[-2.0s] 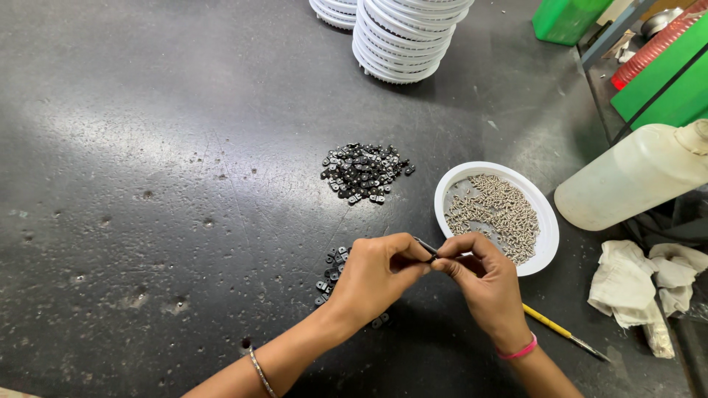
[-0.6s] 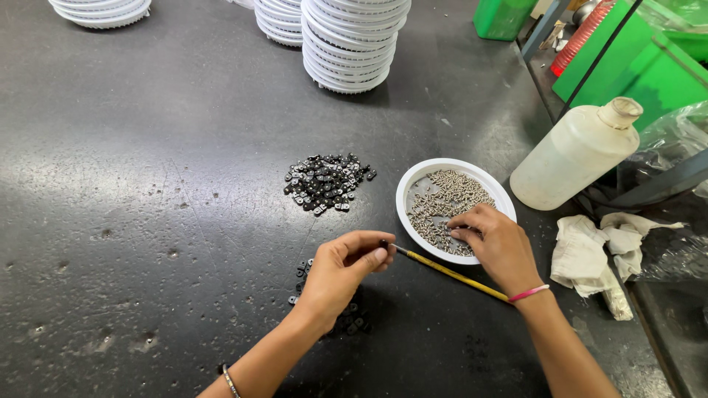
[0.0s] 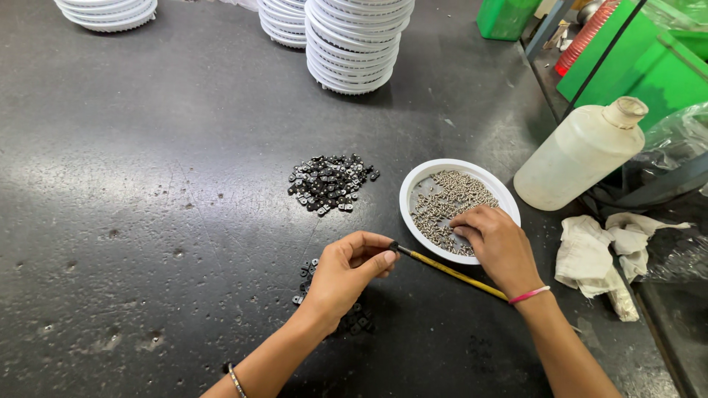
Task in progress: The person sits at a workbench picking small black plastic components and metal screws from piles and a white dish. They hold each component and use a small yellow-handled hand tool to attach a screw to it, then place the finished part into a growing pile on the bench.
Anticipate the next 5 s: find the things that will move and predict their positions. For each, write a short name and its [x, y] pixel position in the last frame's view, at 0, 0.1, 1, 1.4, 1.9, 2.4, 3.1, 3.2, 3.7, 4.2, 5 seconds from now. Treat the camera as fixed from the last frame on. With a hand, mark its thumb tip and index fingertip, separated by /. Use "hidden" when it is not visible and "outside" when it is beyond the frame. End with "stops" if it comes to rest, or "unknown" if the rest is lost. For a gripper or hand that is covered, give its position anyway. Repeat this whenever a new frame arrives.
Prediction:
small black plastic component: [393, 245] [393, 245] [405, 253] [407, 256] [410, 264] [408, 264] hidden hidden hidden hidden hidden
left hand: [391, 254]/[392, 247] [391, 254]/[393, 247] [401, 261]/[399, 253] [403, 266]/[402, 259] [401, 271]/[403, 263] [398, 269]/[402, 262] [334, 227]/[329, 221] [339, 247]/[328, 241] [343, 264]/[336, 258] [349, 246]/[343, 242] [385, 256]/[388, 244]
right hand: [457, 230]/[454, 226] [455, 232]/[452, 227] [417, 255]/[415, 248] [419, 258]/[417, 253] [428, 266]/[414, 256] [423, 264]/[411, 255] [418, 247]/[416, 237] [434, 232]/[431, 223] [463, 222]/[463, 215] [462, 221]/[459, 217] [445, 224]/[445, 216]

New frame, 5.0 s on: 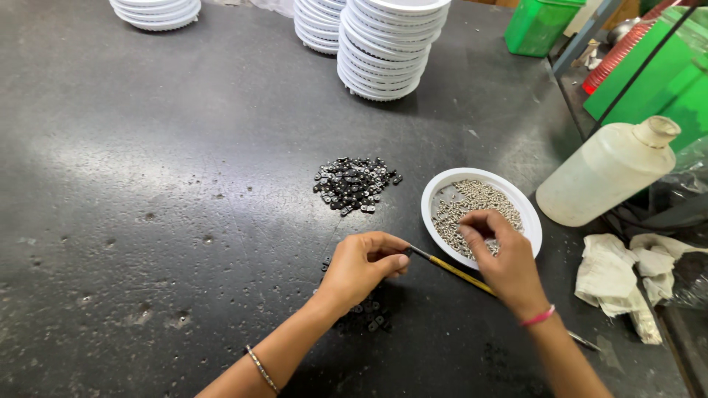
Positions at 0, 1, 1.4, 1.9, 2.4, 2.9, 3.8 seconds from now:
small black plastic component: [407, 252] [420, 264] [425, 265] [412, 246] [394, 226] [389, 228] [407, 245]
left hand: [403, 259]/[405, 248] [413, 270]/[413, 259] [416, 274]/[416, 263] [404, 252]/[403, 246] [389, 234]/[396, 229] [389, 232]/[394, 233] [402, 252]/[407, 246]
right hand: [464, 232]/[464, 224] [430, 266]/[423, 256] [442, 269]/[428, 258] [436, 252]/[432, 235] [482, 242]/[482, 237] [477, 240]/[477, 235] [443, 251]/[443, 245]

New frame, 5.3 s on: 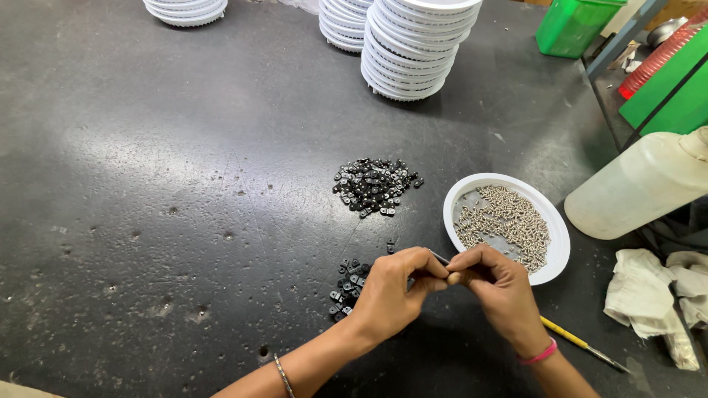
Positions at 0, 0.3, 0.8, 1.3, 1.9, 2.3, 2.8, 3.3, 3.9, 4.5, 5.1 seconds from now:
small black plastic component: [446, 279] [400, 223] hidden hidden hidden hidden hidden hidden hidden hidden hidden
small black plastic component: [391, 245] [391, 245] [391, 245] [397, 238] [428, 252] [432, 256] [438, 262] [443, 271] [431, 249] [404, 225] [401, 231]
left hand: [439, 280]/[441, 273] [395, 232]/[395, 222] [372, 220]/[385, 199] [389, 235]/[392, 233] [420, 259]/[426, 249] [426, 263]/[427, 256] [434, 270]/[431, 265] [437, 278]/[437, 268] [420, 251]/[422, 245] [402, 231]/[410, 230] [405, 235]/[406, 237]
right hand: [459, 276]/[452, 267] [450, 268]/[446, 252] [450, 261]/[447, 250] [514, 236]/[513, 227] [490, 235]/[490, 230] [469, 251]/[464, 243] [448, 267]/[449, 261] [459, 275]/[446, 263] [475, 250]/[468, 236] [504, 248]/[506, 245] [481, 251]/[477, 243]

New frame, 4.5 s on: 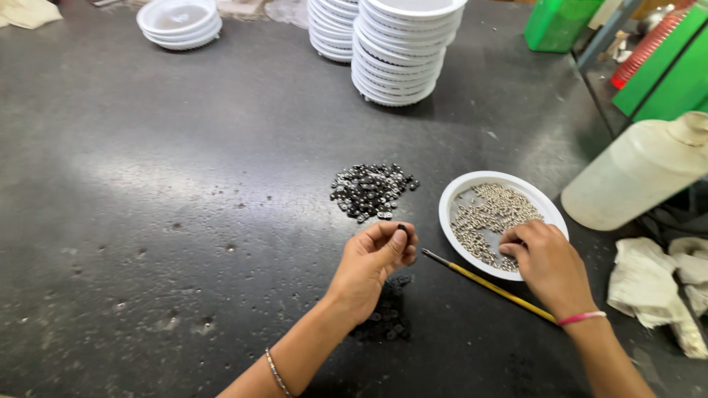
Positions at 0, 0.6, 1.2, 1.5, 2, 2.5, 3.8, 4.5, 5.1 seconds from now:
small black plastic component: [400, 228] [398, 234] [435, 254] [443, 263] [445, 269] [452, 274] hidden hidden hidden
small black plastic component: [410, 258] [410, 258] hidden hidden hidden hidden [405, 259] [423, 255] [440, 263]
left hand: [401, 234]/[409, 233] [404, 238]/[405, 240] [427, 261]/[428, 254] [436, 269]/[436, 263] [435, 277]/[438, 272] [445, 283]/[444, 276] [407, 266]/[402, 257] [417, 262]/[424, 251] [433, 271]/[431, 265]
right hand: [505, 245]/[506, 242] [480, 249]/[476, 241] [451, 269]/[452, 261] [450, 270]/[453, 264] [454, 275]/[448, 263] [467, 278]/[461, 271] [515, 230]/[516, 223] [506, 240]/[505, 235] [454, 267]/[453, 261]

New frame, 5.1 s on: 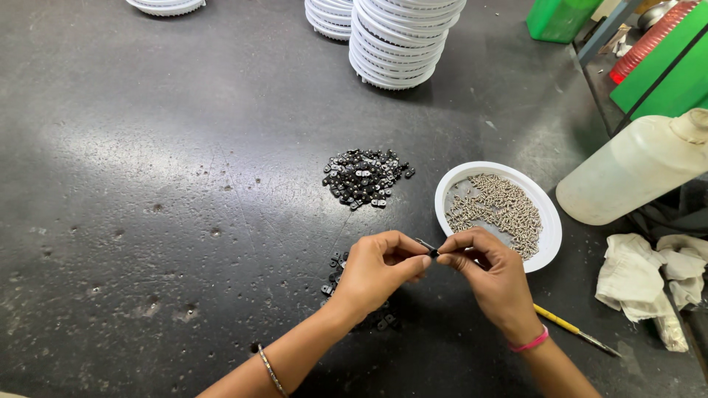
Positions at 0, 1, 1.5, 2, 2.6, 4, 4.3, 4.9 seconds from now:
small black plastic component: [433, 253] [437, 252] [408, 227] [415, 236] [408, 234] [434, 261] [441, 269] [404, 224]
left hand: [425, 261]/[423, 255] [430, 263]/[430, 252] [401, 231]/[407, 225] [411, 241]/[415, 236] [408, 237]/[410, 237] [428, 268]/[429, 262] [429, 274]/[434, 268] [396, 231]/[395, 225]
right hand: [446, 258]/[445, 251] [443, 258]/[438, 252] [501, 232]/[497, 221] [479, 239]/[480, 234] [479, 230]/[476, 220] [446, 264]/[439, 253] [453, 271]/[443, 262] [446, 261]/[443, 233]

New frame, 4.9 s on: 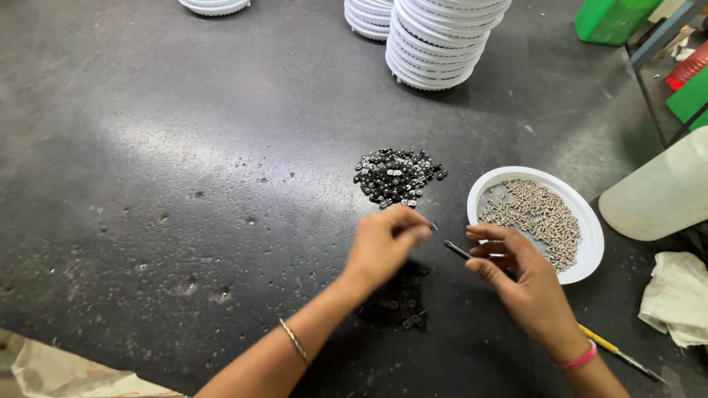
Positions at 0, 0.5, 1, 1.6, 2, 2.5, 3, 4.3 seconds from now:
small black plastic component: hidden hidden hidden [449, 260] [450, 253] [458, 258] [465, 266] [444, 241]
left hand: [423, 232]/[423, 226] [418, 244]/[413, 235] [429, 247]/[419, 243] [442, 265]/[449, 251] [444, 259]/[445, 251] [451, 267]/[449, 260] [453, 270]/[459, 260] [439, 247]/[446, 237]
right hand: [474, 266]/[472, 238] [468, 264]/[465, 247] [528, 237]/[525, 228] [508, 242]/[508, 237] [487, 251]/[481, 243] [468, 263]/[468, 257] [482, 269]/[468, 259] [518, 232]/[512, 229]

